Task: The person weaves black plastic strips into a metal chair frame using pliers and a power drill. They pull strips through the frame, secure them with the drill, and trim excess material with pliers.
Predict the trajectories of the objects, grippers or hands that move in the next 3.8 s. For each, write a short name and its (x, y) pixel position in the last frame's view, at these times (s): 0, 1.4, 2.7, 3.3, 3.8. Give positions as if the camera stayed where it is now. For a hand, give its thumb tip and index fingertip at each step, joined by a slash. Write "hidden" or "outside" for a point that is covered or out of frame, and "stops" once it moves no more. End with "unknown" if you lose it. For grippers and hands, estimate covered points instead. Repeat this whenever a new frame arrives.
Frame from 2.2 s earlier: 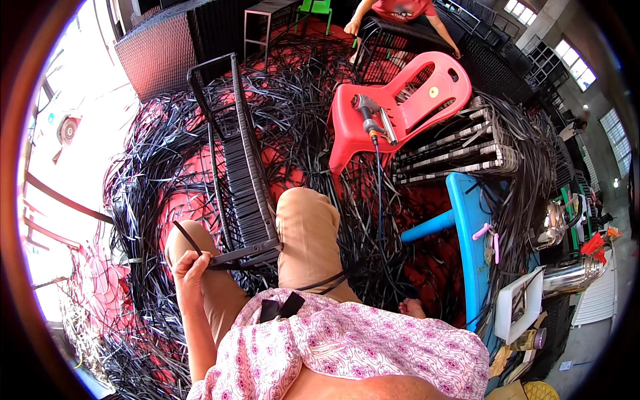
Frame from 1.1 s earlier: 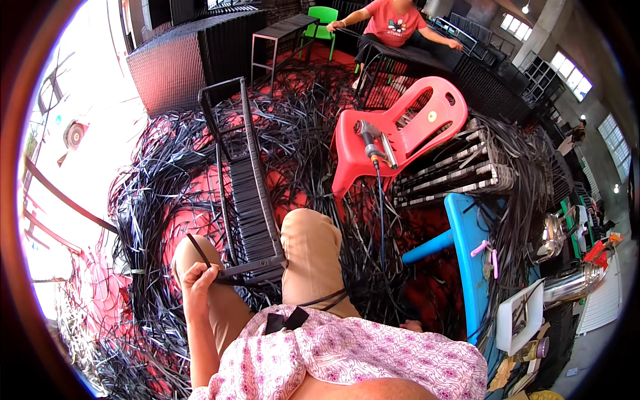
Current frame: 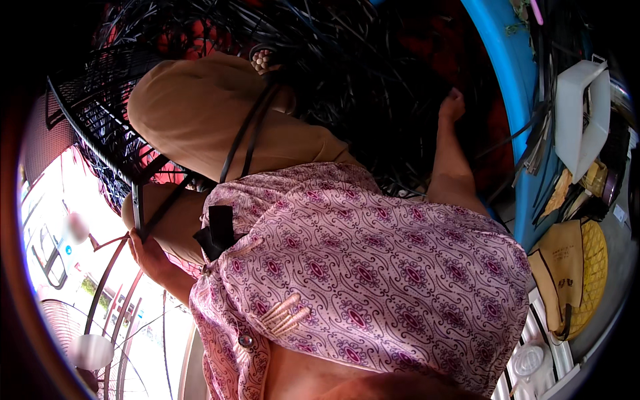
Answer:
black metal chair frame: (108, 130) (98, 150) (107, 134) (109, 123) (99, 122)
black plastic strip: (128, 236) (118, 248) (120, 231) (115, 222) (124, 216)
left hand: (123, 244)/(125, 234) (121, 248)/(122, 243) (125, 231)/(124, 224) (122, 222)/(121, 214) (131, 216)/(133, 212)
right hand: (449, 99)/(450, 95) (418, 105)/(424, 98) (421, 88)/(430, 79) (447, 79)/(456, 76) (419, 91)/(436, 86)

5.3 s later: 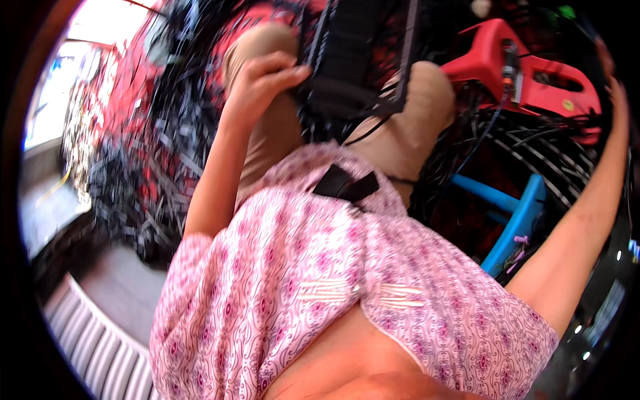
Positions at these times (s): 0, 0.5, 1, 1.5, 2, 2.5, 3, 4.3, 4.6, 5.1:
black metal chair frame: (360, 50) (365, 49) (354, 50) (339, 70) (358, 48) (363, 34) (367, 56) (362, 49) (368, 27) (372, 11)
black plastic strip: hidden hidden (324, 18) (327, 26) (375, 62) (355, 82) (367, 26) (387, 130) (371, 108) (350, 63)
left hand: (308, 69)/(297, 73) (321, 58)/(319, 60) (324, 53)/(322, 54) (319, 51)/(328, 44) (328, 55)/(345, 46) (339, 48)/(348, 33) (340, 38)/(349, 44) (313, 71)/(318, 51) (312, 62)/(313, 34) (342, 81)/(343, 86)
right hand: (598, 67)/(597, 68) (414, 1)/outside (324, 13)/(319, 15) (337, 0)/(332, 6) (368, 62)/(366, 59) (344, 88)/(343, 78) (370, 12)/(363, 13) (381, 140)/(379, 136) (362, 121)/(358, 116) (356, 45)/(347, 41)

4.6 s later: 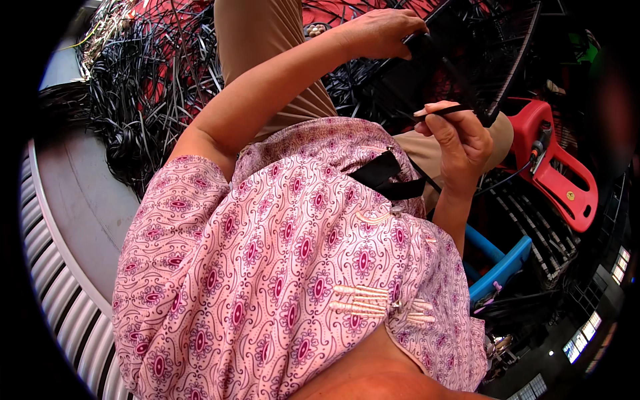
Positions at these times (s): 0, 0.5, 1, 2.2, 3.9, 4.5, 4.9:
black metal chair frame: (470, 55) (488, 43) (482, 42) (484, 51) (468, 70) (443, 78) (446, 65)
black plastic strip: (445, 110) (446, 69) (408, 59) (407, 62) (438, 49) (454, 44) (446, 36)
left hand: (409, 51)/(424, 31) (432, 76)/(428, 82) (413, 55)/(405, 73) (417, 53)/(408, 68) (456, 36)/(449, 44) (487, 35)/(468, 37) (446, 10)/(444, 38)
right hand: (431, 116)/(430, 111) (460, 58)/(454, 51) (437, 61)/(443, 50) (433, 59)/(441, 49) (440, 56)/(443, 43) (444, 46)/(446, 41) (445, 38)/(446, 34)

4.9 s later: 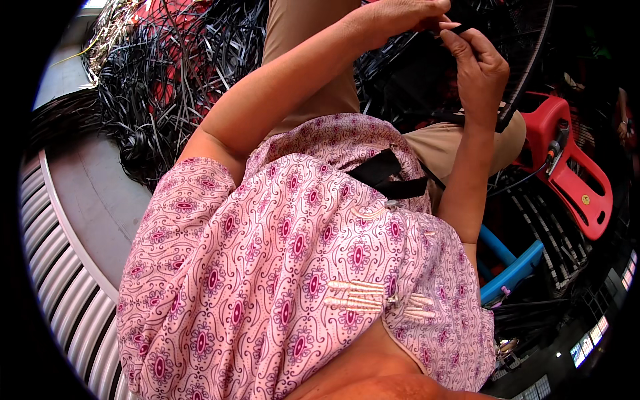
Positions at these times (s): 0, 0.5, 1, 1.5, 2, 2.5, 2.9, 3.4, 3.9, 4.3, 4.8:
black metal chair frame: (450, 60) (455, 58) (449, 64) (453, 62) (453, 65) (454, 71) (452, 79) (477, 65) (485, 54) (490, 51) (488, 44)
black plastic strip: (447, 28) (453, 29) (455, 36) (457, 32) (454, 34) (447, 28) (444, 35) (439, 72) (425, 58) (439, 65) (447, 33)
left hand: outside/(447, 30) (427, 1)/(443, 35) outside/(449, 40) outside/(449, 40) outside/(446, 40) (440, 28)/(448, 23) (440, 55)/(445, 44) (435, 51)/(440, 47) (431, 50)/(440, 46) (430, 59)/(442, 47) (438, 58)/(442, 32)
right hand: (445, 31)/(447, 27) (449, 24)/(446, 24) (453, 33)/(449, 30) (458, 27)/(454, 26) (457, 26)/(453, 23) (441, 27)/(444, 35) (432, 34)/(431, 42) (430, 82)/(434, 77) (417, 66)/(411, 76) (449, 59)/(436, 68) (447, 31)/(450, 42)

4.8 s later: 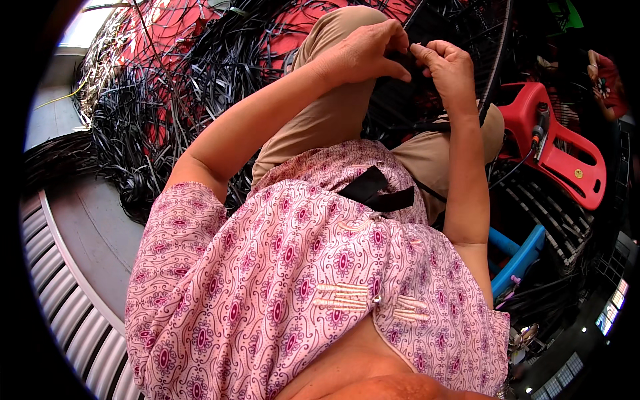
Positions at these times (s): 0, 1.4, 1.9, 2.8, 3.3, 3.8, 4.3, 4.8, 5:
black metal chair frame: (450, 50) (457, 53) (454, 54) (466, 61) (534, 69) (557, 43) (552, 23) (527, 29) (510, 21)
grey and red pneumatic staple gun: (540, 128) (540, 128) (540, 128) (540, 128) (540, 128) (539, 127) (554, 133) (610, 143) (601, 119)
black plastic strip: (412, 48) (410, 70) (409, 68) outside hidden hidden hidden hidden hidden
left hand: (407, 73)/(407, 48) (431, 49)/(419, 68) (398, 77)/(411, 61) outside unknown
right hand: (411, 46)/(416, 56) (407, 81)/(411, 76) (406, 70)/(417, 71) (520, 4)/outside unknown

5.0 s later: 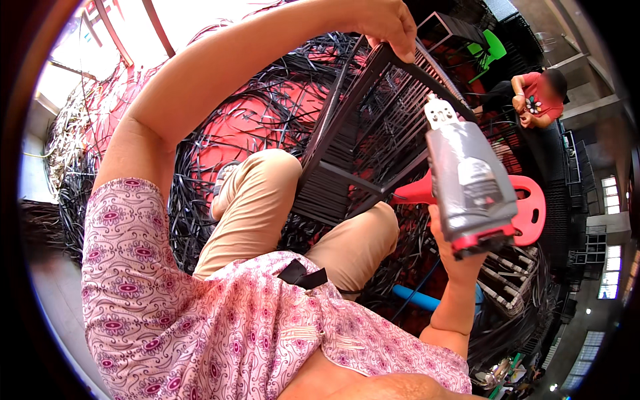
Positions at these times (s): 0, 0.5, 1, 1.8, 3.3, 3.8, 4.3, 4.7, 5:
black metal chair frame: (370, 135) (357, 128) (352, 129) (351, 128) hidden hidden (383, 157) (403, 165) (406, 170)
grey and red pneumatic staple gun: (468, 182) (438, 142) (447, 135) (459, 129) hidden (465, 191) stops
black plastic strip: hidden hidden hidden hidden hidden hidden (363, 229) (401, 231) (434, 232)
right hand: (436, 214)/(452, 200) (421, 189)/(446, 145) (418, 181)/(431, 169) (425, 173)/(439, 155) (433, 170)/(426, 166) (293, 202)/(299, 197) (355, 237)/(347, 252) (383, 257)/(383, 260) (433, 216)/(412, 214)

